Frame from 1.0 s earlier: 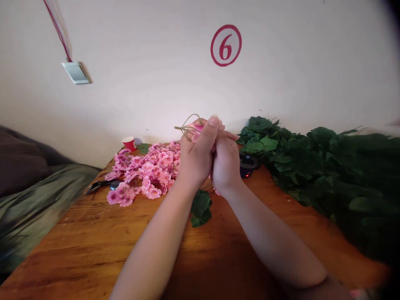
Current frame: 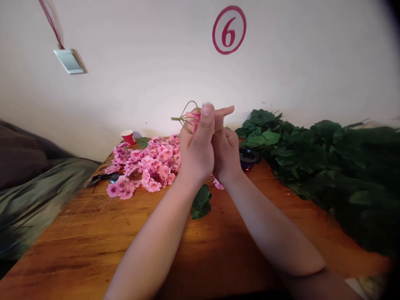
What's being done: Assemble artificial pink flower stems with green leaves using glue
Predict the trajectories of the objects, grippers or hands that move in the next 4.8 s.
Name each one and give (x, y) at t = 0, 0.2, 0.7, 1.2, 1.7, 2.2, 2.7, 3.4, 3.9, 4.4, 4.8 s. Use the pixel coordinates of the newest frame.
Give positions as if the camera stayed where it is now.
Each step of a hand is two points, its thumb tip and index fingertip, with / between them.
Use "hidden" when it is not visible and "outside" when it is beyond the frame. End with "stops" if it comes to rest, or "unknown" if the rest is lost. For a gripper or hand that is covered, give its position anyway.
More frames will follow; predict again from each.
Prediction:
green leafy stem with pink blossoms: (201, 200) (201, 200) (201, 200) (201, 200) (201, 200) (201, 200) (201, 200) (201, 200) (201, 200) (200, 197) (200, 189)
small pink blossom sprig: (196, 118) (220, 109) (234, 146) (220, 172) (222, 173) (222, 172) (223, 171) (229, 174) (237, 165) (234, 166) (235, 162)
left hand: (214, 100)/(227, 114) (212, 97)/(223, 104) (214, 158)/(208, 141) (225, 174)/(217, 161) (222, 176)/(220, 179) (219, 175)/(217, 189) (226, 176)/(230, 182) (201, 167)/(207, 167) (216, 192)/(214, 192) (209, 180)/(207, 186) (204, 168)/(203, 176)
right hand: (213, 112)/(202, 142) (240, 101)/(220, 139) (244, 129)/(241, 163) (214, 167)/(208, 177) (216, 169)/(209, 178) (215, 170)/(206, 180) (221, 173)/(211, 174) (232, 165)/(225, 168) (241, 158)/(237, 165) (243, 156)/(247, 170) (244, 154)/(244, 167)

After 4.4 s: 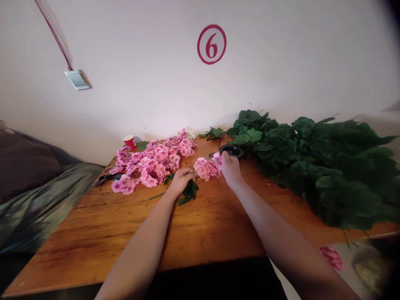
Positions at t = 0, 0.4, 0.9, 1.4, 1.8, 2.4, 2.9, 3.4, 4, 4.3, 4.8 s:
small pink blossom sprig: (217, 161) (219, 158) (222, 147) (229, 144) (229, 145) (230, 145) (230, 145) (231, 143) (237, 127) (231, 142) (227, 146)
left hand: (196, 174)/(195, 180) (191, 164)/(191, 171) (197, 178)/(196, 183) stops
right hand: (224, 152)/(227, 164) (225, 151)/(226, 162) (225, 140)/(228, 151) (233, 137)/(236, 147) (232, 139)/(236, 147) (233, 138)/(236, 146) (233, 138)/(236, 146) (236, 134)/(238, 143) (245, 120)/(246, 132) (236, 132)/(238, 141) (229, 137)/(234, 146)

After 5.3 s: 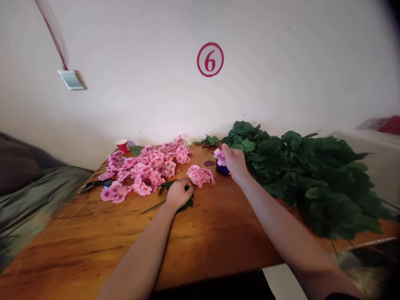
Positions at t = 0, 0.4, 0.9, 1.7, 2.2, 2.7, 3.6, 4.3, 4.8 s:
small pink blossom sprig: (219, 157) (213, 178) (211, 180) (212, 181) (212, 181) (211, 181) (210, 184) (210, 193) (209, 195)
right hand: (224, 145)/(223, 159) (214, 169)/(217, 181) (211, 170)/(212, 184) (213, 171)/(214, 183) (212, 171)/(214, 184) (213, 171)/(214, 185) (211, 172)/(212, 186) (205, 186)/(208, 190) (203, 187)/(205, 188)

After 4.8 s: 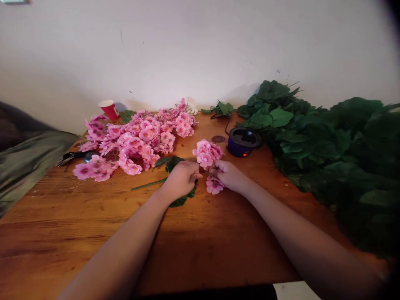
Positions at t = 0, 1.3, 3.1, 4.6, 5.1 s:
green leafy stem with pink blossoms: (184, 187) (187, 182) (191, 186) (196, 192) (195, 188)
small pink blossom sprig: (214, 182) (217, 173) (226, 152) (203, 141) (227, 155)
left hand: (196, 174)/(195, 180) (194, 172)/(198, 162) (187, 154)/(175, 139) (193, 170)/(188, 180) (194, 168)/(197, 173)
right hand: (207, 172)/(210, 173) (216, 158)/(216, 166) (202, 177)/(210, 181) (204, 175)/(210, 181) (204, 182)/(208, 186)

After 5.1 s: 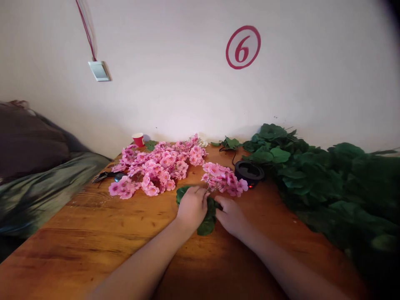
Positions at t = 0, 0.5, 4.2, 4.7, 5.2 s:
green leafy stem with pink blossoms: (205, 212) (198, 208) (207, 220) stops
small pink blossom sprig: (234, 184) (223, 180) (234, 176) stops
left hand: (205, 193)/(207, 199) (195, 189)/(198, 191) (211, 192)/(208, 197) (211, 194)/(207, 199) (205, 189)/(202, 195)

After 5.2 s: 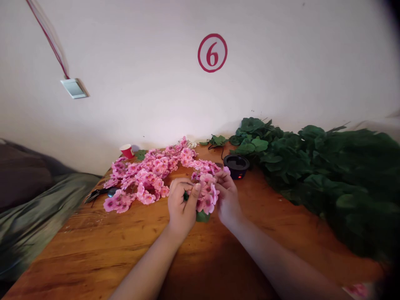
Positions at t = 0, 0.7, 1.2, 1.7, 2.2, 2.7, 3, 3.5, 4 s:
left hand: (197, 187)/(195, 193) (192, 184)/(191, 190) (197, 187)/(195, 192) (193, 188)/(192, 191) (201, 193)/(201, 194) (201, 194)/(200, 194) (199, 192)/(198, 195) (202, 194)/(202, 197) (195, 188)/(194, 190)
right hand: (209, 182)/(217, 177) (205, 181)/(204, 176) (219, 179)/(212, 174) (213, 184)/(208, 175) (200, 187)/(202, 183) (203, 182)/(207, 188) (205, 182)/(213, 191) (212, 175)/(210, 182) (215, 188)/(207, 174)

